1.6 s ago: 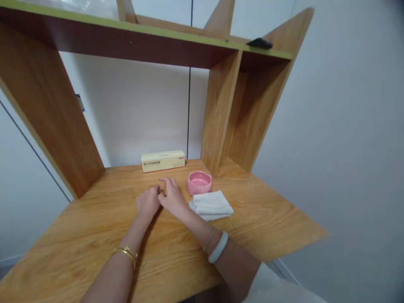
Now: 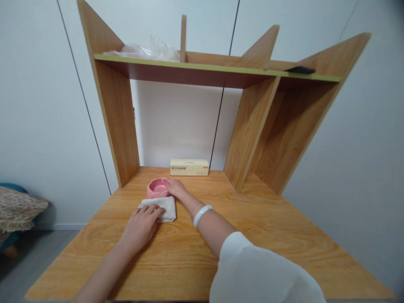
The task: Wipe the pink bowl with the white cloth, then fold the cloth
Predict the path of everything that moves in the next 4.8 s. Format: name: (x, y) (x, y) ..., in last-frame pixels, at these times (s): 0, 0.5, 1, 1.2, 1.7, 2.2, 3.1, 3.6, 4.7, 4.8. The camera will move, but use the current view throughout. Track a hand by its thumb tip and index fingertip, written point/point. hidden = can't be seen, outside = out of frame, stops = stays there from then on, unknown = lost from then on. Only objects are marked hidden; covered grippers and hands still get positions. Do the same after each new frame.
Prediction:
left hand: (154, 221)/(163, 213) (185, 221)/(192, 215) (196, 204)/(199, 196) (197, 206)/(197, 197) (202, 209)/(197, 200) stops

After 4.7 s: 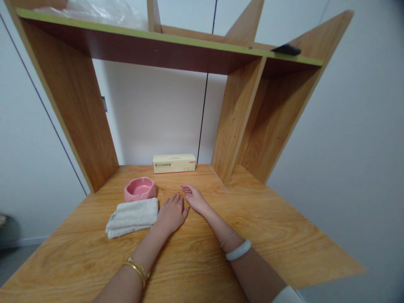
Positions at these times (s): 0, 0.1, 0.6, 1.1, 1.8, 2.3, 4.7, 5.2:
pink bowl: (140, 189) (140, 189) (140, 189) (140, 189) (135, 189) (140, 185) (184, 171) (184, 183)
white cloth: (133, 216) (133, 216) (133, 216) (133, 216) (191, 196) (189, 192) (193, 189) (194, 186)
left hand: (188, 207)/(183, 198) (188, 207)/(183, 198) (188, 207)/(183, 198) (158, 181)/(157, 170) (131, 185)/(129, 191) (132, 189)/(132, 189) (185, 202)/(167, 178) (181, 207)/(174, 184)
right hand: (185, 197)/(180, 189) (185, 198)/(180, 189) (185, 198)/(180, 188) (180, 194)/(176, 188) (202, 187)/(202, 179) (191, 189)/(194, 193) (190, 188)/(195, 177) (189, 191)/(196, 174)

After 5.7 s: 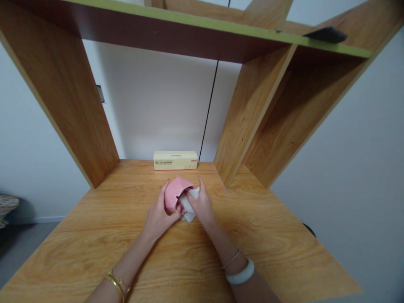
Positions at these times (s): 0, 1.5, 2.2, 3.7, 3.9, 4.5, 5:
pink bowl: (179, 194) (182, 192) (178, 197) (179, 202) (178, 197) (172, 193) (156, 188)
white cloth: (189, 205) (189, 206) (187, 206) (190, 208) (188, 208) (186, 208) (186, 219)
left hand: (180, 206)/(167, 182) (184, 208)/(168, 184) (177, 203)/(161, 181) (179, 211)/(172, 186) (179, 205)/(165, 182) (167, 196)/(160, 183) (150, 189)/(151, 189)
right hand: (187, 192)/(197, 178) (190, 191)/(197, 178) (190, 192)/(196, 179) (191, 195)/(198, 177) (192, 193)/(197, 179) (187, 194)/(196, 177) (181, 206)/(183, 209)

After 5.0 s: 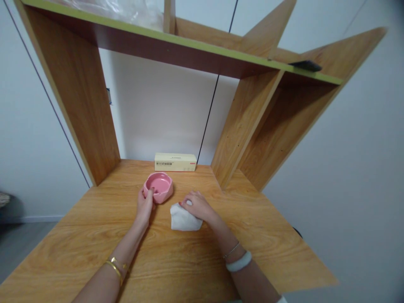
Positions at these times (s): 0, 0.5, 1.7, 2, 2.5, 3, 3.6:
pink bowl: (158, 187) (171, 188) (205, 189) stops
white cloth: (186, 217) (184, 231) (185, 225) (187, 220) (217, 220) (216, 215) (198, 221)
left hand: (153, 187)/(153, 187) (167, 191)/(161, 182) (169, 193)/(173, 203) (171, 193)/(174, 203) (194, 209)/(197, 213) (216, 230)/(223, 226) (169, 202)/(174, 204)
right hand: (181, 204)/(183, 207) (180, 189)/(182, 179) (179, 253)/(177, 241) (197, 227)/(193, 222) (242, 215)/(246, 217) (239, 210)/(244, 212) (195, 244)/(193, 230)

